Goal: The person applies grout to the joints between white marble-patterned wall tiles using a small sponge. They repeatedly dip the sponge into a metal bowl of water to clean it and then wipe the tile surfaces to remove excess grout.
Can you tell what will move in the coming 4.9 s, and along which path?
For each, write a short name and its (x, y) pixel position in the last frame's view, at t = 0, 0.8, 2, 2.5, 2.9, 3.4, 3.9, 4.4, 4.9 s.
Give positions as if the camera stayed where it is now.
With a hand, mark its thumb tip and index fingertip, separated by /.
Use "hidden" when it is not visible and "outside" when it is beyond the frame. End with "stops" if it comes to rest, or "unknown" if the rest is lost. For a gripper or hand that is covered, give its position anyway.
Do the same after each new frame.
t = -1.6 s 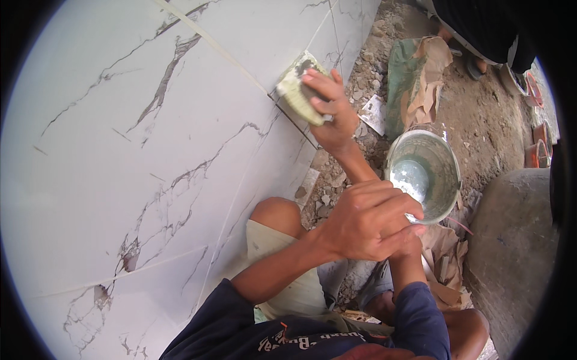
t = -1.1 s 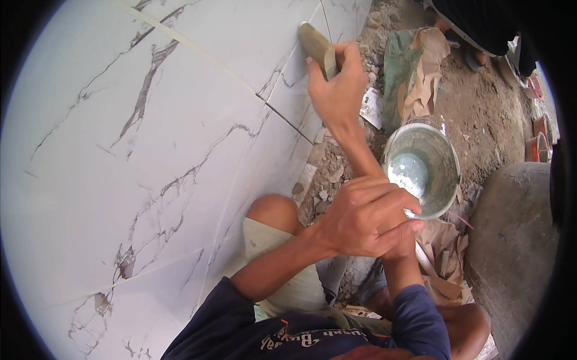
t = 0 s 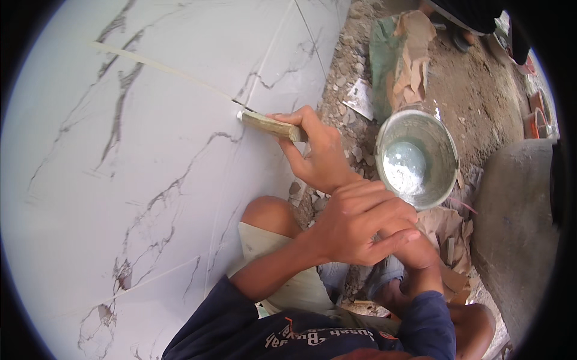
yellow-green grout sponge pad: (272, 126) (409, 174) (293, 101) (276, 124) (288, 62) (288, 53) (293, 44) (305, 27) (294, 106)
left hand: (411, 234)/(405, 219) (391, 275)/(400, 258) (405, 267)/(406, 252) (401, 264)/(401, 251) (402, 260)/(404, 246) (396, 259)/(401, 242) (398, 252)/(404, 236) (401, 251)/(404, 236) (394, 255)/(401, 239)
right hand: (279, 138)/(284, 121) (412, 173)/(412, 167) (298, 112)/(296, 112) (285, 137)/(288, 122) (292, 73)/(301, 69) (283, 66)/(294, 51) (294, 59)/(303, 56) (300, 38)/(312, 28) (285, 114)/(302, 103)

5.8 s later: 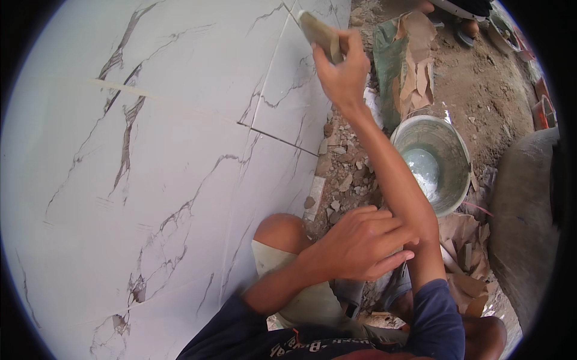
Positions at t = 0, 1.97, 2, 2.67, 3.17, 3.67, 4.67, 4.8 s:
yellow-green grout sponge pad: (320, 36) (433, 128) (435, 132) (431, 178) (426, 179) (337, 116) (365, 124) (355, 123)
left hand: (406, 257)/(411, 241) (332, 151)/(351, 144) (331, 151)/(348, 144) (335, 148)/(345, 141) (339, 154)/(347, 143) (424, 247)/(425, 226) (426, 261)/(429, 242) (426, 258)/(429, 239)
right hand: (316, 45)/(327, 32) (439, 139)/(437, 117) (440, 144)/(439, 124) (432, 178)/(426, 167) (426, 184)/(424, 174) (348, 125)/(348, 109) (364, 132)/(374, 119) (352, 132)/(363, 116)

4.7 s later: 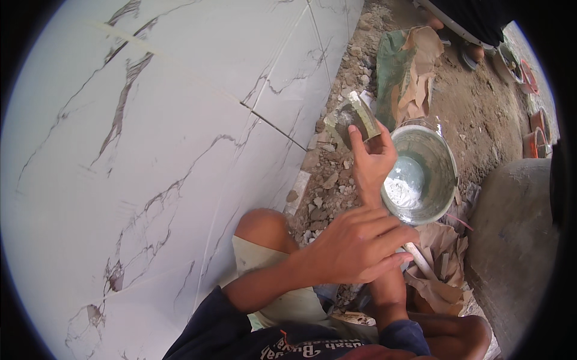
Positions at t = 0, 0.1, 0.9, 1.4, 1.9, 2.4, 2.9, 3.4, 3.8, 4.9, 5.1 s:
yellow-green grout sponge pad: (352, 121) (343, 118) (298, 110) (294, 140) (266, 134) (249, 151) (248, 132) (370, 83) (379, 86) (319, 123) (325, 129)
left hand: (405, 258)/(409, 240) (405, 256)/(410, 237) (406, 251)/(408, 235) (402, 258)/(408, 241) (405, 259)/(410, 243) (402, 265)/(406, 250) (397, 288)/(406, 274) (382, 261)/(379, 238) (316, 173)/(305, 145) (298, 156)/(314, 157) (298, 155)/(318, 156)
right hand: (350, 129)/(362, 117) (339, 127)/(352, 112) (296, 121)/(306, 99) (296, 144)/(299, 131) (270, 147)/(271, 122) (256, 164)/(254, 142) (251, 145)/(263, 118) (369, 92)/(390, 73) (379, 95)/(420, 65) (396, 141)/(394, 105) (367, 144)/(359, 122)

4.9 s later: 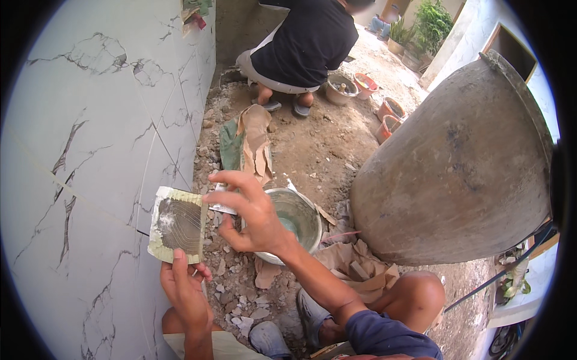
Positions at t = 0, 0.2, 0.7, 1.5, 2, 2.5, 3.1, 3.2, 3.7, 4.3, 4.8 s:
yellow-green grout sponge pad: (178, 225) (181, 227) (190, 231) (199, 222) (180, 210) (162, 186) (135, 212) (138, 166) (170, 206) (201, 182) (290, 222)
left hand: (172, 251)/(184, 248) (171, 250)/(186, 247) (179, 253)/(193, 247) (217, 256)/(222, 251) (289, 287)/(266, 289) (286, 283)/(263, 284) (285, 283)/(265, 282) (284, 281)/(264, 280) (282, 280)/(263, 279) (287, 285)/(268, 283) (284, 299)/(270, 293)
right hand: (227, 214)/(208, 196) (213, 225)/(196, 215) (207, 234)/(195, 230) (209, 228)/(204, 222) (183, 229)/(177, 207) (169, 200)/(162, 186) (147, 201)/(136, 190) (145, 190)/(141, 168) (177, 207)/(171, 197) (211, 181)/(201, 170) (295, 213)/(286, 219)

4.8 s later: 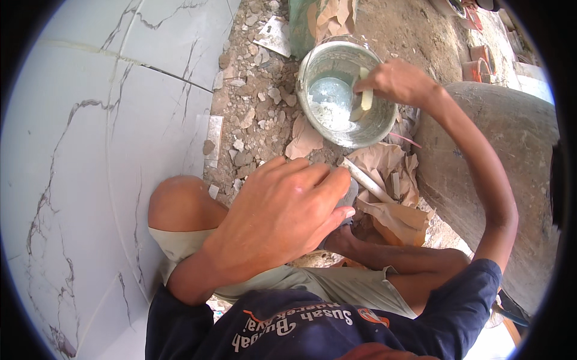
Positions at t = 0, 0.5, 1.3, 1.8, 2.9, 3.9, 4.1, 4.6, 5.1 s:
yellow-green grout sponge pad: (362, 94) (350, 93) (348, 105) (351, 113) (232, 115) (229, 19) (223, 11) outside (215, 25)
left hand: (344, 214)/(329, 199) (342, 209)/(332, 191) (340, 214)/(332, 198) (341, 214)/(333, 197) (336, 226)/(329, 208) unknown
right hand: (374, 88)/(359, 89) (362, 95)/(352, 87) (349, 105)/(342, 96) (354, 111)/(337, 100) (233, 120)/(243, 107) (225, 28)/(239, 10) (219, 22)/(233, 3) (217, 10)/outside (219, 31)/(223, 9)

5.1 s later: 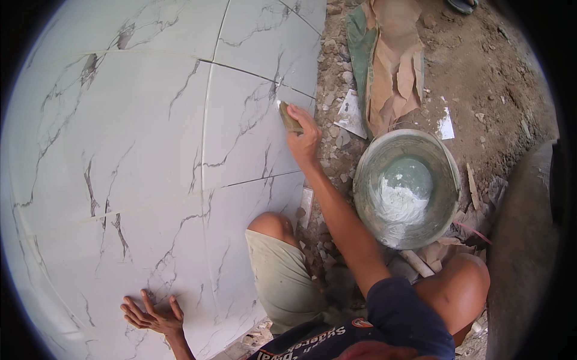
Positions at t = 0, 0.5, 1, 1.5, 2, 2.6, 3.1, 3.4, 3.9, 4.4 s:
yellow-green grout sponge pad: (289, 117) (265, 96) (308, 90) (311, 88) (295, 83) (296, 96) (301, 83) (286, 111) (408, 177) (409, 190)
right hand: (295, 122)/(292, 102) (273, 108)/(269, 87) (306, 98)/(312, 79) (309, 97)/(316, 79) (295, 90)/(297, 73) (301, 104)/(300, 87) (298, 96)/(303, 80) (286, 115)/(290, 91) (412, 181)/(413, 168) (410, 195)/(410, 183)

